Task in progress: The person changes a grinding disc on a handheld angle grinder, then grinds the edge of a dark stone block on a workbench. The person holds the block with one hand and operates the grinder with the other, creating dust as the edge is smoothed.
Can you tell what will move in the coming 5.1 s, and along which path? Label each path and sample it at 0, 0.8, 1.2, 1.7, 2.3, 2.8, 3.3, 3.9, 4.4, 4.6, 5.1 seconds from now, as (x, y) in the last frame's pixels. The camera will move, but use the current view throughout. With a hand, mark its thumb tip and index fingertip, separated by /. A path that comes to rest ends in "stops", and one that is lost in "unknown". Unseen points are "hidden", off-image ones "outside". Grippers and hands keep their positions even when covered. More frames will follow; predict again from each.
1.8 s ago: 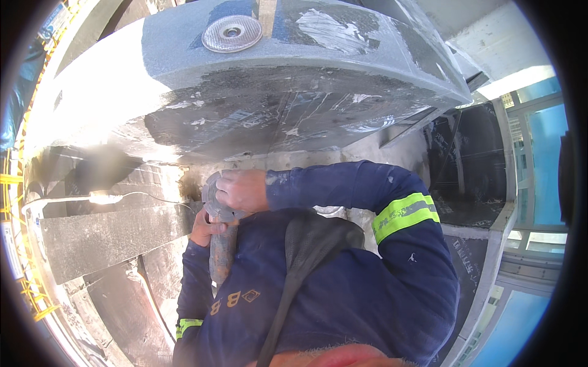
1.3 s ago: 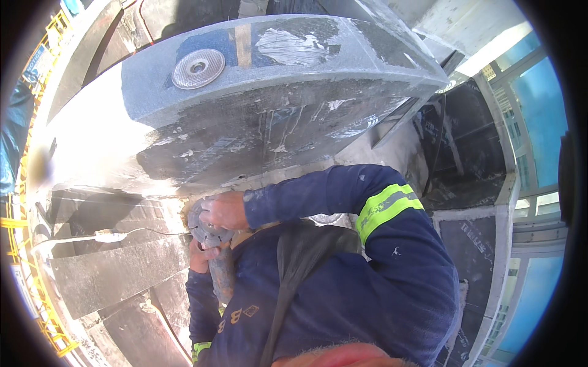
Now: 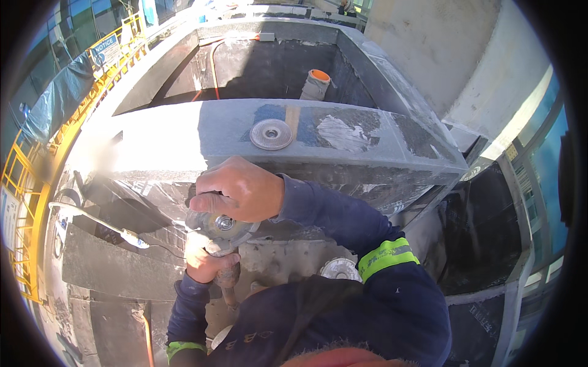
angle grinder: (223, 252) (240, 248) (222, 255) (219, 264) (236, 275) (229, 279) (226, 278) (193, 256) (173, 207) (202, 210) (197, 210)
left hand: (239, 261)/(227, 231) (250, 243)/(240, 226) (223, 248)/(216, 233) (223, 260)/(213, 248) (203, 272)/(205, 268) (189, 257)/(195, 259) (186, 252)/(191, 252) (128, 239)/(139, 242) (227, 261)/(189, 260) (241, 264)/(206, 250) (202, 272)/(170, 255)
right hand: (194, 208)/(206, 200) (198, 190)/(198, 183) (176, 210)/(180, 208) (179, 228)/(181, 225) (198, 247)/(202, 240) (188, 248)/(194, 244) (189, 239)/(195, 238) (215, 262)/(195, 252) (175, 208)/(153, 193) (214, 204)/(175, 174) (205, 170)/(196, 152)

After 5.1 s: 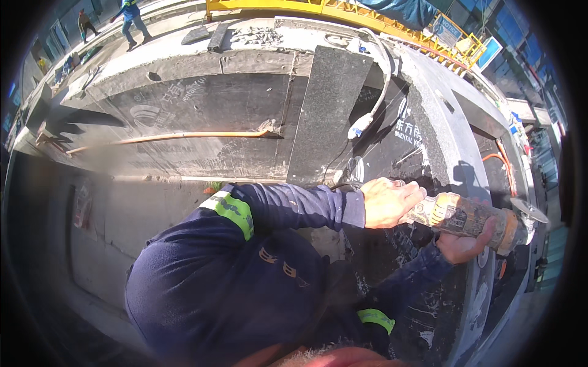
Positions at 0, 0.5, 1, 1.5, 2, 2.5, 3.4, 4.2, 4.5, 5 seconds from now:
angle grinder: (464, 217) (448, 243) (441, 304) (443, 325) (472, 263) (403, 131) (357, 82) (354, 82) (356, 84) (348, 81)
small dark stone block: (448, 106) (448, 106) (448, 106) (444, 104) (426, 83) (319, 60) (330, 57) (329, 56) stops
left hand: (407, 222)/(422, 192) (393, 232)/(401, 210) (422, 130)/(418, 123) (438, 102)/(440, 95) (415, 89)/(415, 82) (312, 69)/(310, 63) (320, 57)/(317, 50) stops
right hand: (492, 222)/(487, 205) (468, 241)/(473, 236) (458, 323)/(464, 297) (456, 340)/(463, 319) (490, 269)/(487, 247) (390, 130)/(414, 125) (341, 84)/(373, 84) (338, 84)/(370, 85) (339, 85)/(371, 87) (333, 86)/(366, 83)

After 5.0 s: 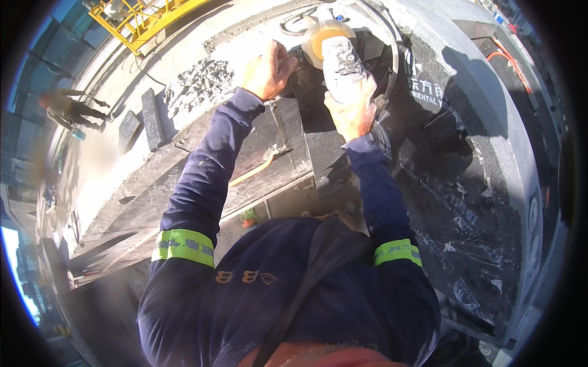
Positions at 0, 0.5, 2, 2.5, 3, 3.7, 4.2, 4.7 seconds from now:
angle grinder: (345, 78) (354, 75) (353, 84) (351, 81) (354, 88) (350, 86) (346, 85) (345, 86)
right hand: (329, 92)/(369, 70) (335, 84)/(376, 68) (334, 96)/(375, 81) (332, 93)/(373, 80) (335, 99)/(374, 88) (330, 98)/(372, 87) (325, 99)/(367, 87) (325, 99)/(366, 87)

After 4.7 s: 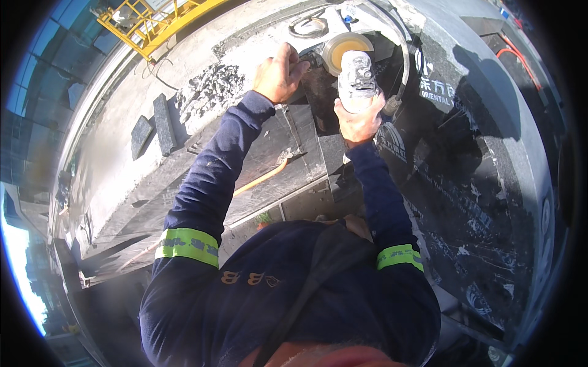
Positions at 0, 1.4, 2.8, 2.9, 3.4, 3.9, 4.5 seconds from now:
angle grinder: (356, 88) (403, 120) (407, 106) (413, 103) (438, 105) (447, 122) (389, 78)
small dark stone block: (312, 60) (306, 55) (357, 144) (366, 146) (392, 145) (362, 104) (318, 64)
left hand: (305, 66)/(291, 60) (299, 71)/(291, 62) (386, 168)/(360, 144) (395, 169)/(371, 142) (412, 167)/(398, 132) (371, 117)/(369, 122) (329, 70)/(333, 84)
right hand: (336, 102)/(378, 89) (380, 125)/(405, 117) (394, 124)/(423, 109) (400, 124)/(426, 102) (425, 124)/(443, 93) (437, 126)/(445, 104) (373, 96)/(400, 70)

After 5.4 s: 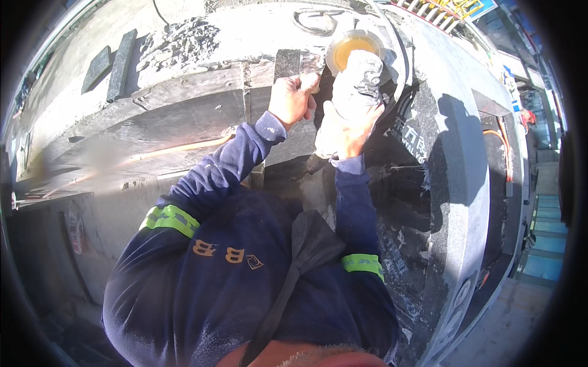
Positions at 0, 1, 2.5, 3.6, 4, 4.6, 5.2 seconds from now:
small dark stone block: (300, 64) (300, 64) (298, 66) (303, 52) (302, 53) stops
left hand: (316, 76)/(317, 91) (318, 82)/(315, 95) (316, 84)/(315, 93) (291, 70)/(293, 68) (298, 67)/(283, 70) (297, 69)/(290, 68) (290, 70)/(293, 67)
right hand: (326, 102)/(378, 94) (330, 105)/(371, 89) (330, 111)/(376, 90) (339, 107)/(374, 89) (344, 101)/(374, 85) (331, 105)/(372, 85) (323, 110)/(369, 89)

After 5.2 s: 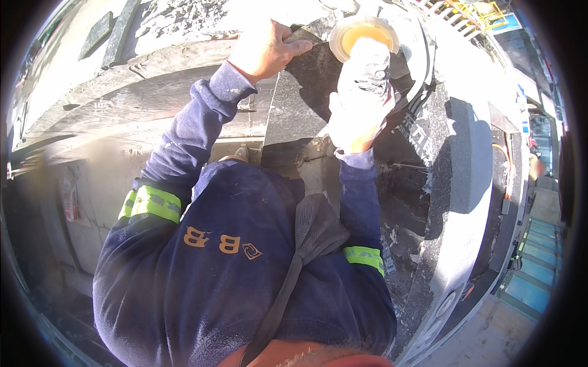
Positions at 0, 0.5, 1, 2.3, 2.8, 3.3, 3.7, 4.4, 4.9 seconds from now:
angle grinder: (365, 77) (371, 76) (374, 77) (374, 73) (411, 108) (390, 97) (379, 90) (377, 86) (376, 78)
small dark stone block: (313, 31) (315, 31) (317, 30) (320, 31) (325, 22) (321, 33) (321, 45) stops
left hand: (302, 47)/(306, 46) (304, 47)/(305, 47) (301, 46)/(302, 45) (314, 48)/(285, 51) (295, 49)/(309, 47) (306, 62)/(298, 43) (325, 67)/(322, 70) stops
right hand: (332, 94)/(384, 80) (362, 87)/(394, 77) (347, 91)/(389, 78) (354, 85)/(388, 74) (378, 117)/(394, 110) (354, 111)/(407, 112) (347, 105)/(399, 98) (344, 96)/(396, 88) (341, 93)/(389, 78)

